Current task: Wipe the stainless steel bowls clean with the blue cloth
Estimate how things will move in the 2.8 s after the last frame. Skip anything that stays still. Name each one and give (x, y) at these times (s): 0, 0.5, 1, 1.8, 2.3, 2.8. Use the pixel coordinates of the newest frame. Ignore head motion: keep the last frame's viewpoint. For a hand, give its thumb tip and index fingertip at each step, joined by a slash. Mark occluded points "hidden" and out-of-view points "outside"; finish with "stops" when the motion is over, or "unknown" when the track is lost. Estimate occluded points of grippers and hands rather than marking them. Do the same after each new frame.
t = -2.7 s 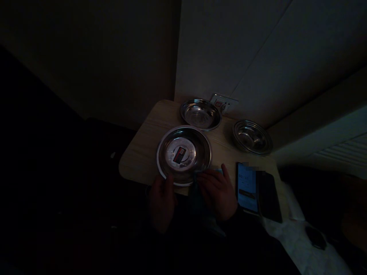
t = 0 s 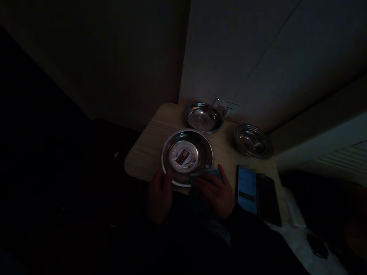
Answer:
blue cloth: (198, 200) (194, 199) (193, 199) (186, 197) (189, 197) (186, 199)
left hand: (170, 170)/(170, 179) (174, 173)/(175, 183) (177, 175)/(177, 181) (174, 174)/(175, 183) (174, 174)/(173, 184) unknown

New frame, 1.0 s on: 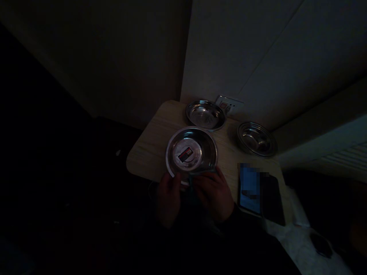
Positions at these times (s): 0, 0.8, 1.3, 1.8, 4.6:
blue cloth: (195, 197) (187, 194) (190, 195) (188, 196) (186, 196)

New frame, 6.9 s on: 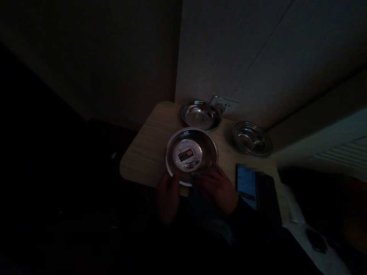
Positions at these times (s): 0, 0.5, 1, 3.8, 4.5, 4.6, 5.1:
blue cloth: (202, 203) (190, 203) (192, 205) (204, 206) (208, 206) (208, 206) (205, 208)
right hand: (193, 184)/(189, 185) (187, 185)/(184, 186) (185, 184)/(183, 185) (194, 183)/(191, 185) stops

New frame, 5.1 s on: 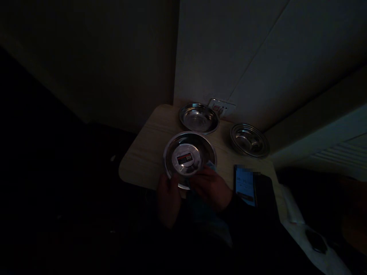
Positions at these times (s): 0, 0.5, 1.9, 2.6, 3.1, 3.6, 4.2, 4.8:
blue cloth: (202, 208) (200, 206) (201, 206) (206, 205) (202, 206) (208, 207) stops

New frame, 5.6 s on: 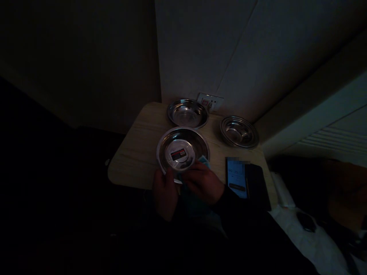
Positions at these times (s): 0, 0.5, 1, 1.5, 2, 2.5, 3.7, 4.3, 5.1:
steel bowl with label sticker: (183, 154) (182, 155) (182, 156) (183, 157) (183, 157) (186, 155) (191, 156) stops
blue cloth: (196, 203) (202, 203) (211, 198) (208, 197) (192, 201) (198, 201) (196, 200) (196, 200) (191, 199)
left hand: (171, 169)/(171, 176) (169, 167)/(170, 173) (170, 168)/(171, 171) (168, 170)/(173, 181) (168, 175)/(170, 185) (171, 174)/(173, 185) (174, 173)/(176, 183) stops
right hand: (189, 181)/(185, 182) (190, 181)/(185, 182) (213, 169)/(207, 167) (210, 177)/(203, 172) (186, 185)/(180, 183) (189, 183)/(183, 181) (190, 184)/(183, 183) (189, 185)/(183, 183) (187, 184)/(181, 182)

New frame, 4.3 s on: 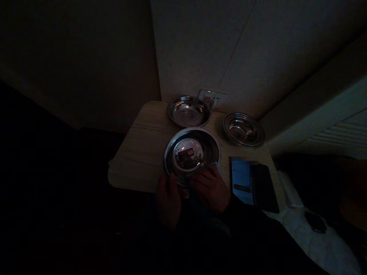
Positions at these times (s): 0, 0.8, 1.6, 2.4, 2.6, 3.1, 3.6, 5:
steel bowl with label sticker: (192, 157) (191, 156) (195, 156) (180, 152) (179, 152) (182, 153) stops
blue cloth: (198, 203) (193, 203) (198, 204) (217, 198) (220, 190) (216, 196) (210, 227) (233, 192)
left hand: (173, 175)/(175, 183) (173, 174)/(174, 184) (173, 175)/(175, 183) (165, 165)/(165, 177) (164, 165)/(166, 175) (206, 203)/(195, 177) (206, 195)/(203, 183) (179, 173)/(177, 176)
right hand: (191, 187)/(184, 185) (188, 186)/(183, 184) (189, 186)/(185, 184) (219, 172)/(211, 166) (235, 162)/(229, 159) (226, 163)/(220, 164) (212, 202)/(206, 170) (242, 180)/(237, 168)

